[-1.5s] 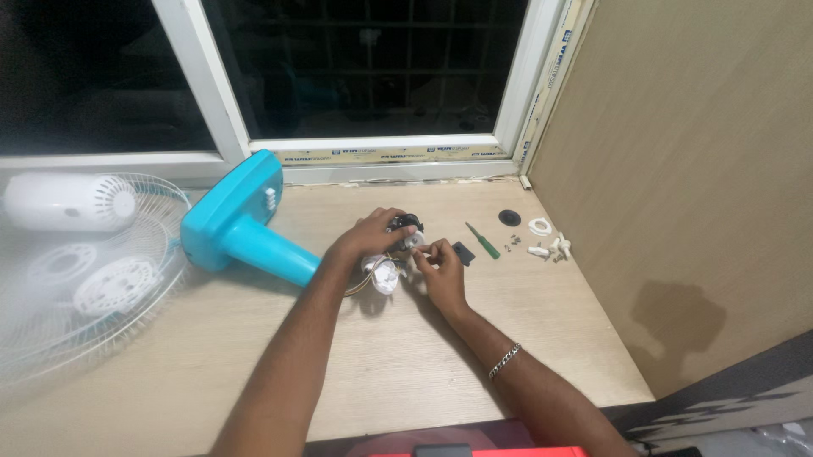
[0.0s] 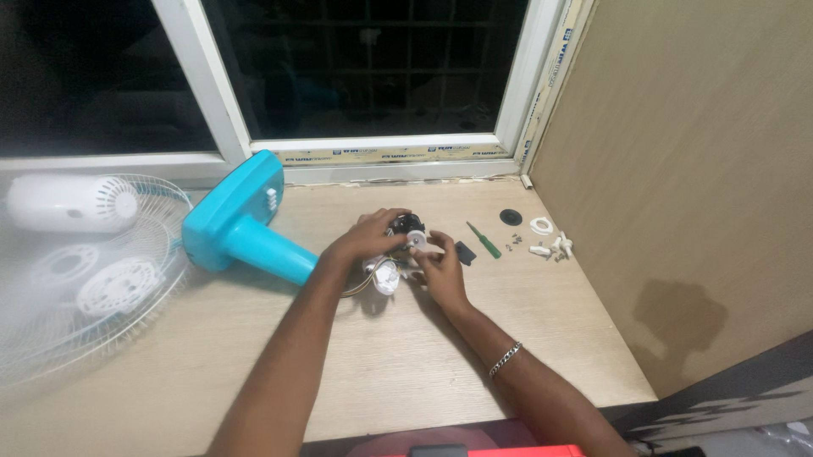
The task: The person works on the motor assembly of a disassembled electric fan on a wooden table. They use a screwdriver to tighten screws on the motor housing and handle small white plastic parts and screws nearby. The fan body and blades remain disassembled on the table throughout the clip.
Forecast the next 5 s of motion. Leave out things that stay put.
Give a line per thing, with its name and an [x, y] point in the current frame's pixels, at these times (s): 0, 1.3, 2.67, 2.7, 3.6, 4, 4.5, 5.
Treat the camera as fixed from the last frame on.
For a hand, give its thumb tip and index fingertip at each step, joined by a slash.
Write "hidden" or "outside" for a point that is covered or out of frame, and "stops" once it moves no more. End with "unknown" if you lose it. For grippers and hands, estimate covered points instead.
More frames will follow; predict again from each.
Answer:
green screwdriver: [485, 241] [479, 235] [436, 253] [434, 254] [419, 278] [421, 278] [418, 278] hidden
left hand: [411, 242]/[408, 212] [410, 259]/[415, 248] [405, 248]/[401, 239] stops
right hand: [417, 253]/[430, 237] [463, 245]/[471, 240] [426, 257]/[439, 244] [424, 261]/[436, 246] [408, 278]/[425, 273] [411, 274]/[428, 272] [412, 277]/[421, 275] [422, 270]/[410, 261]

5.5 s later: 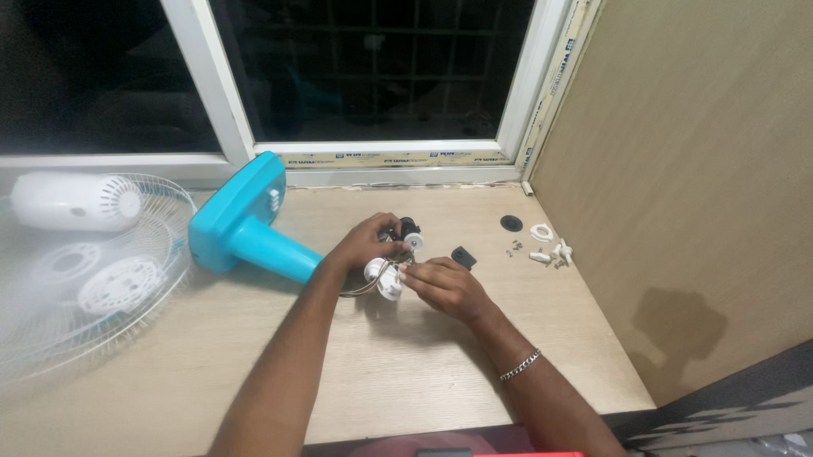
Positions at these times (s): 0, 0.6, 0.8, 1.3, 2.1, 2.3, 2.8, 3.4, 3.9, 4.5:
left hand: [408, 249]/[396, 239] [410, 246]/[392, 224] [407, 245]/[390, 220] [410, 244]/[407, 216] [409, 245]/[407, 217] [408, 245]/[405, 218] [408, 247]/[405, 218] [404, 243]/[401, 213] [401, 247]/[398, 214] [406, 258]/[401, 229]
right hand: [412, 287]/[403, 278] [416, 284]/[402, 277] [418, 280]/[407, 271] [417, 288]/[402, 280] [419, 283]/[409, 274] [414, 282]/[400, 280] [414, 287]/[399, 278] [420, 277]/[417, 276] [427, 270]/[437, 264] [428, 280]/[433, 277]

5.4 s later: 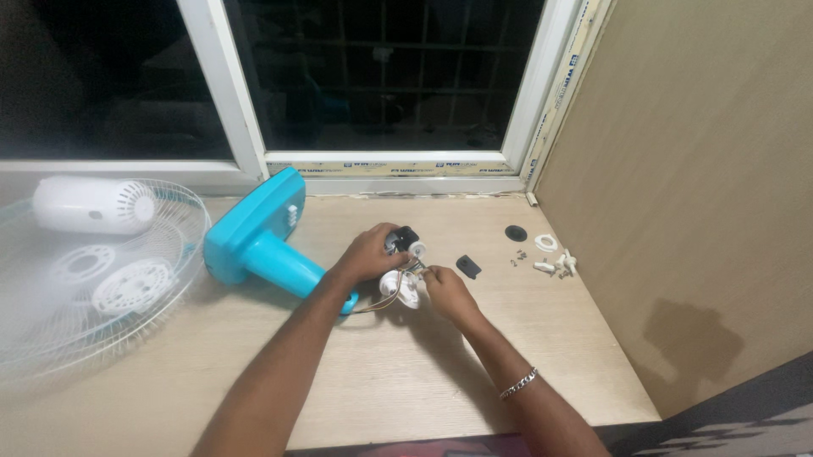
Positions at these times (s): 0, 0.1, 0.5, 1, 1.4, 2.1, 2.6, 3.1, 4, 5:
green screwdriver: [423, 267] [422, 266] [420, 275] [498, 255] [491, 264] [483, 273] stops
metal fan motor assembly: [403, 245] [402, 245] [401, 246] [402, 258] stops
left hand: [409, 258]/[398, 231] [408, 260]/[396, 232] [405, 261]/[397, 233] [404, 278]/[414, 244] [393, 286]/[416, 252] [416, 289]/[380, 230] [395, 304]/[389, 232] [397, 304]/[387, 233] [397, 300]/[381, 229] [403, 297]/[385, 232]
right hand: [426, 270]/[422, 275] [426, 269]/[420, 271] [425, 272]/[414, 287] [494, 261]/[498, 257] [486, 270]/[496, 265] [421, 268]/[418, 261] [411, 283]/[411, 280] [415, 279]/[414, 273] stops

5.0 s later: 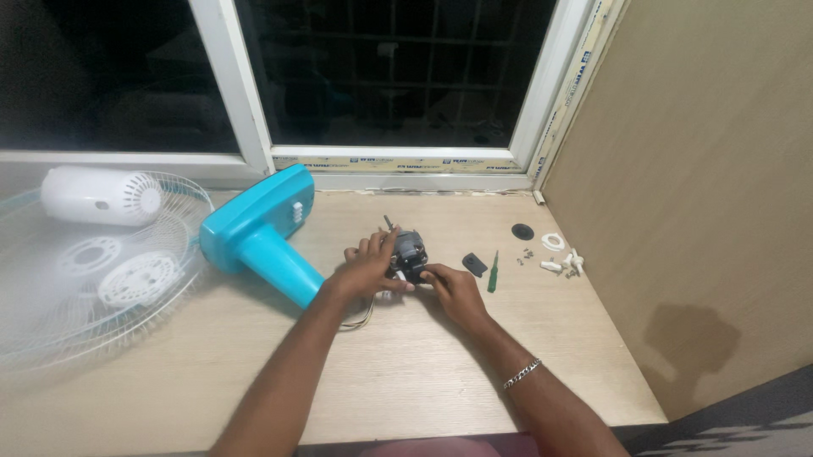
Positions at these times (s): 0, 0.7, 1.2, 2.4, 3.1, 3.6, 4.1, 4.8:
black plastic gearbox cover: [474, 264] [473, 264] [473, 263] [424, 261] [428, 293] [427, 305] stops
white plastic gear shaft: [573, 260] [573, 260] [573, 260] [573, 260] [571, 258] [570, 257] [569, 246] [430, 273]
left hand: [411, 294]/[394, 228] [425, 277]/[403, 230] [389, 277]/[382, 223] [429, 270]/[422, 233] [432, 303]/[433, 286] [432, 304]/[429, 293] [429, 294]/[426, 287] [421, 276]/[424, 269]
right hand: [426, 277]/[424, 269] [459, 260]/[472, 245] [466, 268]/[470, 259] [432, 263]/[426, 265] [548, 241]/[544, 230] [569, 260]/[574, 266] [562, 252]/[566, 243] [439, 286]/[434, 269]

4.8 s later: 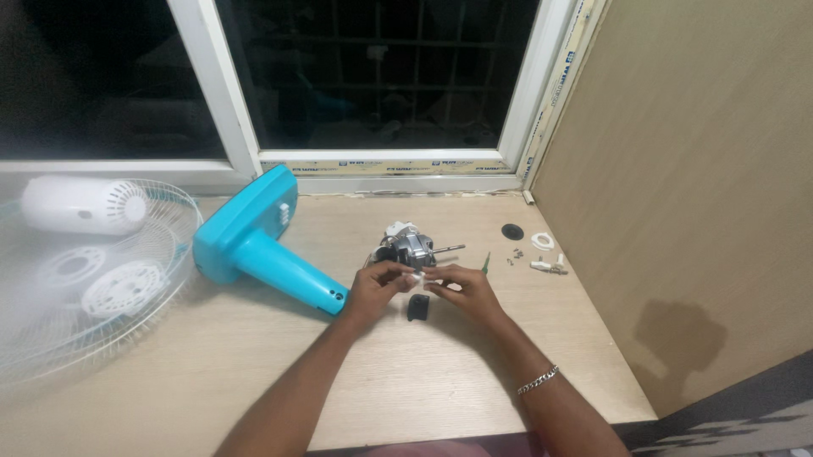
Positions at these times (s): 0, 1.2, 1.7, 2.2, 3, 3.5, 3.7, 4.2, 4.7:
black plastic gearbox cover: [418, 307] [418, 307] [418, 307] [418, 307] [418, 307] [418, 305] [413, 302] [391, 286] [377, 256]
white plastic gear shaft: [420, 277] [417, 277] [414, 282] [416, 282] [431, 272] [451, 255] [448, 256] [422, 272] [417, 243]
left hand: [411, 279]/[414, 272] [414, 288]/[414, 269] [415, 294]/[416, 275] [419, 293]/[412, 270] [422, 288]/[404, 270] [428, 323]/[420, 291] [422, 318]/[413, 302] [404, 299]/[403, 292] [375, 261]/[372, 238]
right hand: [430, 288]/[424, 272] [430, 280]/[423, 272] [423, 286]/[416, 279] [427, 282]/[417, 267] [428, 291]/[430, 268] [440, 272]/[448, 245] [439, 274]/[444, 246] [415, 287]/[412, 265] [419, 248]/[415, 231]

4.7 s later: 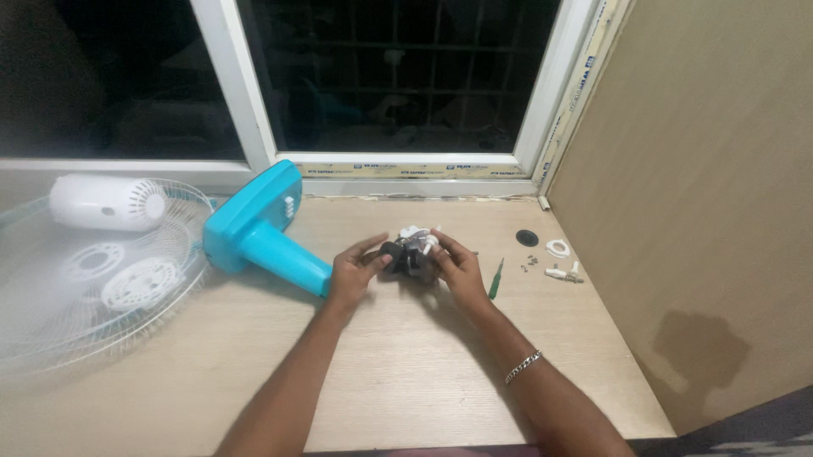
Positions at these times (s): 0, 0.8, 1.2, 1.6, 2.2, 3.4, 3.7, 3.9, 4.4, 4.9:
black plastic gearbox cover: [391, 255] [411, 266] [412, 269] [413, 273] [408, 279] [404, 262] [402, 261] [400, 260] stops
white plastic gear shaft: [432, 244] [417, 256] [415, 259] [416, 263] [405, 271] [407, 267] [410, 271] [408, 269] [403, 266] [400, 263]
left hand: [389, 260]/[386, 237] [405, 271]/[408, 261] [407, 271]/[409, 266] [381, 261]/[382, 236] [390, 269]/[390, 244] [406, 278]/[397, 247] [404, 276]/[398, 245] [402, 274]/[397, 245] [399, 270]/[396, 241] [397, 268]/[397, 243]
right hand: [434, 249]/[430, 231] [424, 262]/[414, 252] [418, 276]/[411, 259] [424, 273]/[413, 257] [419, 279]/[407, 270] [412, 278]/[413, 268] [401, 287]/[408, 261] [403, 284]/[409, 256] [430, 278]/[442, 249] [525, 259]/[525, 256]

